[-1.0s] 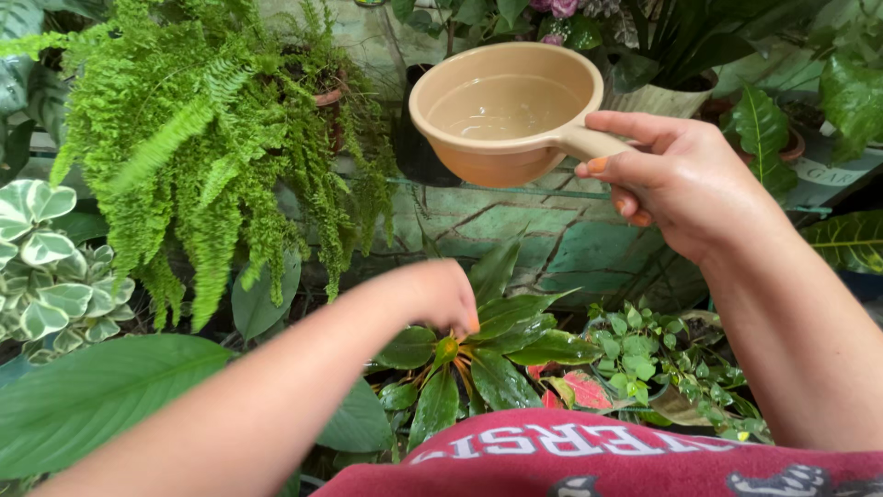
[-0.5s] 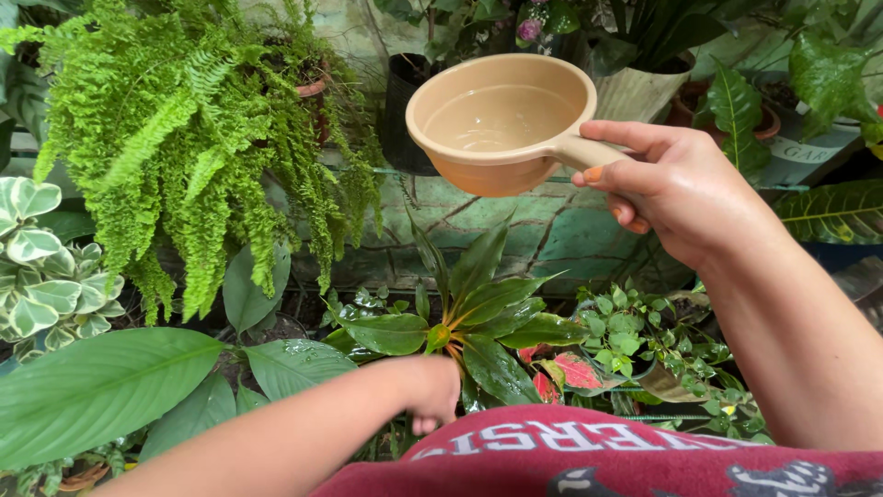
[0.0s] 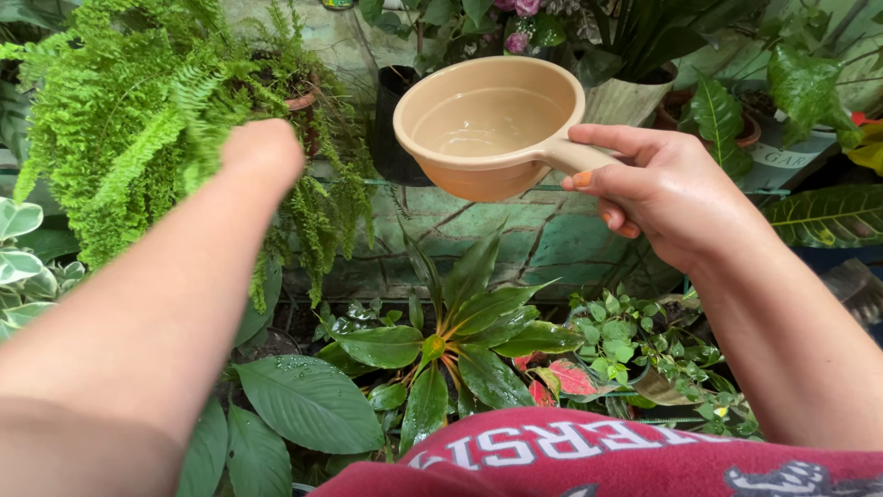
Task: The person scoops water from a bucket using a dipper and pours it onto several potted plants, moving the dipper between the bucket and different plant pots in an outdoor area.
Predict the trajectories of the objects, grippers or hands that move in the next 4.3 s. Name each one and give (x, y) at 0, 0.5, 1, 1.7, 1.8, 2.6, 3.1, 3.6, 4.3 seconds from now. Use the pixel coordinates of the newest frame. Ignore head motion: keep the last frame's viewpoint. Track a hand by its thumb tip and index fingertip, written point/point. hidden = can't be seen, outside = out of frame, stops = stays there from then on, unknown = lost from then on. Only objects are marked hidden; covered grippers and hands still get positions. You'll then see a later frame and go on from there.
beige plastic water dipper: (488, 127) (461, 124) (460, 130) (431, 129) (424, 125) (408, 138) (381, 49) (312, 8) (305, 9)
left hand: (284, 157)/(274, 155) (181, 110)/(184, 110) (170, 98)/(200, 85) (244, 164)/(266, 161) (256, 164)/(287, 156) (221, 161)/(189, 128) (212, 159)/(209, 141) (212, 153)/(210, 147) (211, 157)/(204, 150)
right hand: (586, 183)/(570, 133) (567, 181)/(546, 130) (562, 185)/(544, 137) (537, 186)/(517, 136) (532, 181)/(510, 130) (511, 193)/(492, 143) (469, 91)/(457, 33) (364, 22)/(381, 30) outside/(368, 6)

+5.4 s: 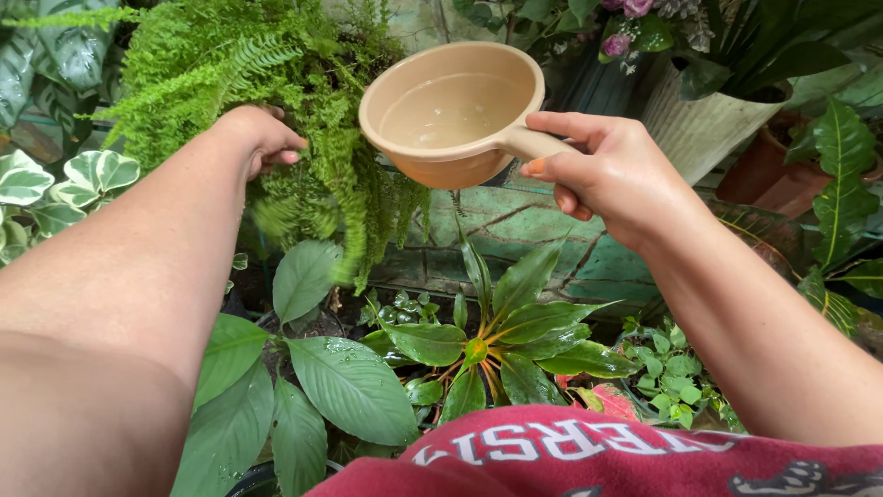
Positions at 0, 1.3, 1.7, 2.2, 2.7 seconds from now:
beige plastic water dipper: (453, 113) (489, 124) (494, 130) (485, 130) (481, 129)
left hand: (299, 144)/(278, 119) (310, 117)/(295, 101) (310, 119)/(302, 100) (305, 118)/(305, 99) (272, 124)/(278, 98)
right hand: (536, 172)/(528, 121) (580, 193)/(568, 144) (582, 201)/(571, 149) (573, 199)/(564, 150) (574, 194)/(560, 139)

